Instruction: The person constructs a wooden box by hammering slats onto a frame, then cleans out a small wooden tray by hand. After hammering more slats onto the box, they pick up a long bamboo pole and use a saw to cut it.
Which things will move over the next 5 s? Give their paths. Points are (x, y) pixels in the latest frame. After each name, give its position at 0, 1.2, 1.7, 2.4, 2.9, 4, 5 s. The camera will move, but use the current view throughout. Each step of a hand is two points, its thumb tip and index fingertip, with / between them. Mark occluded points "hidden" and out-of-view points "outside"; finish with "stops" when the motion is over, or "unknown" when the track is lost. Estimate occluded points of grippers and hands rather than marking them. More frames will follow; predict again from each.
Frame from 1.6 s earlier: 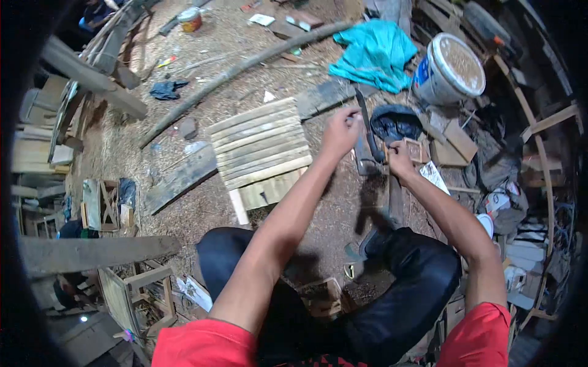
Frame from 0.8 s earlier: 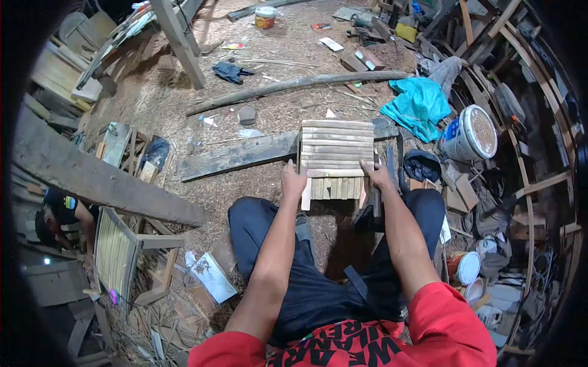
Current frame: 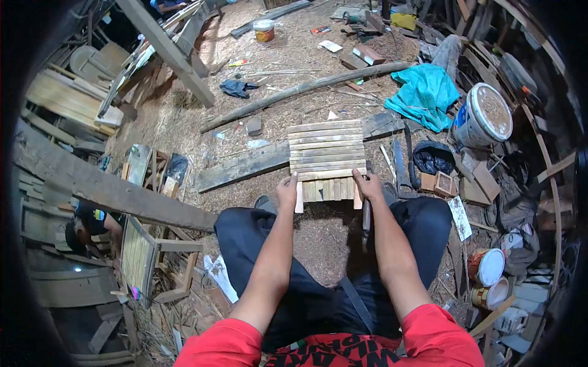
slatted wooden box: (327, 160) (291, 133) stops
hatchet: (367, 209) (367, 209) (367, 209) (367, 209) (367, 209) (367, 209) (344, 143)
left hand: (297, 173)/(294, 179) (268, 150)/(259, 153) (291, 138)/(291, 133) (320, 127)/(319, 125) (318, 126)/(318, 122) (320, 129)/(317, 126) (322, 131)/(319, 128)
right hand: (353, 170)/(359, 173) (319, 153)/(333, 144) (320, 157)/(331, 147) (321, 151)/(329, 145) (328, 132)/(332, 134) (329, 133)/(333, 137) (339, 124)/(345, 122)

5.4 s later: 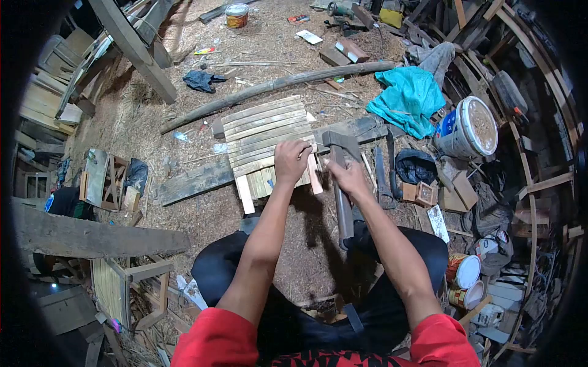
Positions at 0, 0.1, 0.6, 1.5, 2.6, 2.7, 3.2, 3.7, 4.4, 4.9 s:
hatchet: (342, 170) (349, 146) (333, 140) (322, 145) (328, 142) (323, 144) (331, 140) (336, 134) (324, 146) (333, 139)
left hand: (310, 148)/(307, 144) (310, 150)/(306, 147) (306, 152)/(305, 147) (305, 152)/(307, 145) (304, 154)/(305, 148) (303, 154)/(305, 146) (287, 135)/(271, 120) stops
right hand: (327, 160)/(332, 163) (327, 150)/(339, 143) (330, 157)/(334, 144) (331, 159)/(331, 150) (329, 159)/(330, 151) (330, 160)/(330, 152) (330, 162)/(329, 146) (330, 153)/(332, 138) (325, 165)/(326, 151) (326, 157)/(327, 147)

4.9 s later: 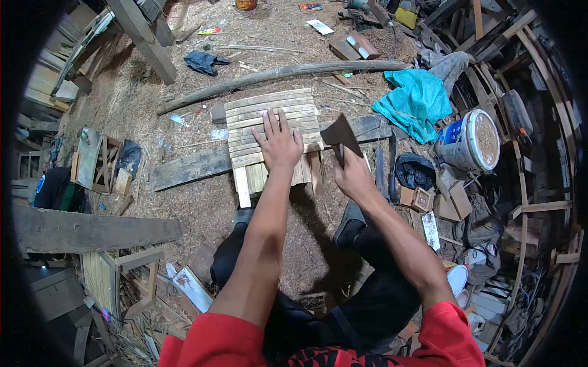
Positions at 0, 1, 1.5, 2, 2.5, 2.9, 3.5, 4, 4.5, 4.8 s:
hatchet: (341, 140) (351, 156) (346, 142) (328, 149) (332, 143) (328, 147) (327, 139) (330, 152) (326, 142) (324, 152)
right hand: (334, 161)/(336, 150) (339, 172)/(343, 157) (327, 162)/(332, 151) (326, 166)/(330, 148) (335, 165)/(338, 153) (323, 165)/(328, 152) (321, 162)/(324, 148) (326, 162)/(327, 151) stops

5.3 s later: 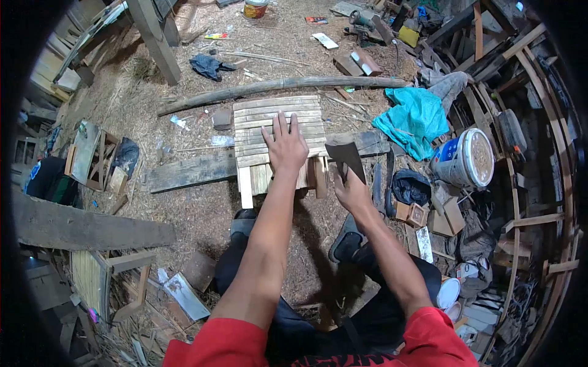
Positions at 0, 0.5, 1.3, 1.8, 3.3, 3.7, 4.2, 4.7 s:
hatchet: (345, 161) (328, 159) (350, 165) (337, 131) (321, 115) (317, 120) (353, 143) (296, 154)
left hand: (299, 132)/(292, 114) (300, 135)/(293, 115) (299, 126)/(292, 109) (293, 128)/(287, 111) (289, 132)/(284, 115) (292, 138)/(287, 122) (290, 130)/(285, 114) (277, 132)/(271, 115)
right hand: (338, 175)/(339, 159) (329, 175)/(334, 165) (343, 176)/(344, 164) (331, 150)/(336, 145) (328, 135)/(341, 133) (329, 133)/(343, 132) (341, 158)/(347, 136) (306, 176)/(318, 153)

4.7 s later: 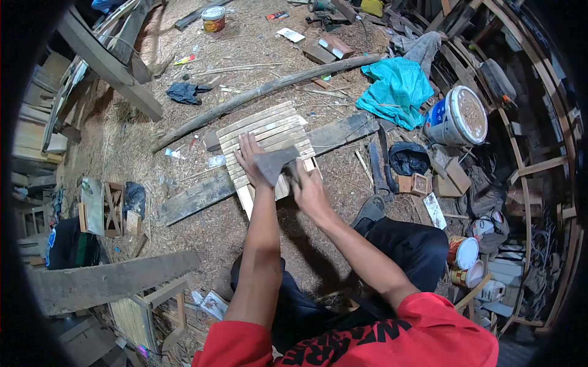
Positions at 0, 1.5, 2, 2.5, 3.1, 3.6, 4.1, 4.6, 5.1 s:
hatchet: (283, 165) (296, 111) (288, 143) (295, 123) (293, 124) (328, 142) (344, 135) (327, 149) (319, 144)
right hand: (297, 183)/(303, 158) (311, 122)/(310, 123) (311, 143)/(313, 139) (317, 146)/(314, 135) (311, 145)/(310, 134) (333, 167)/(332, 145) (323, 154)/(330, 137) (326, 171)/(329, 151) (323, 169)/(324, 151)

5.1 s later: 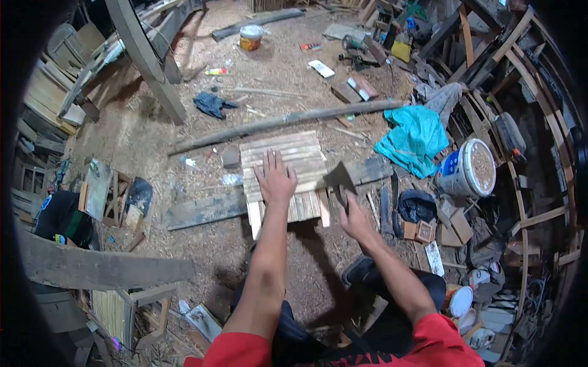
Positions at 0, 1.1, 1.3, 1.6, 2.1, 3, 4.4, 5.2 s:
slatted wooden box: (285, 179) (285, 179) (285, 179) (285, 179) (285, 179) (285, 179) (313, 177) (310, 193)
hatchet: (341, 183) (348, 184) (338, 179) (333, 186) (349, 183) (353, 183) (406, 204) (399, 200)
right hand: (341, 208)/(344, 190) (341, 202)/(345, 184) (337, 198)/(338, 184) (338, 201)/(337, 192) (342, 199)/(344, 183) (348, 206)/(354, 203) (406, 192)/(404, 194) (403, 209)/(395, 205)

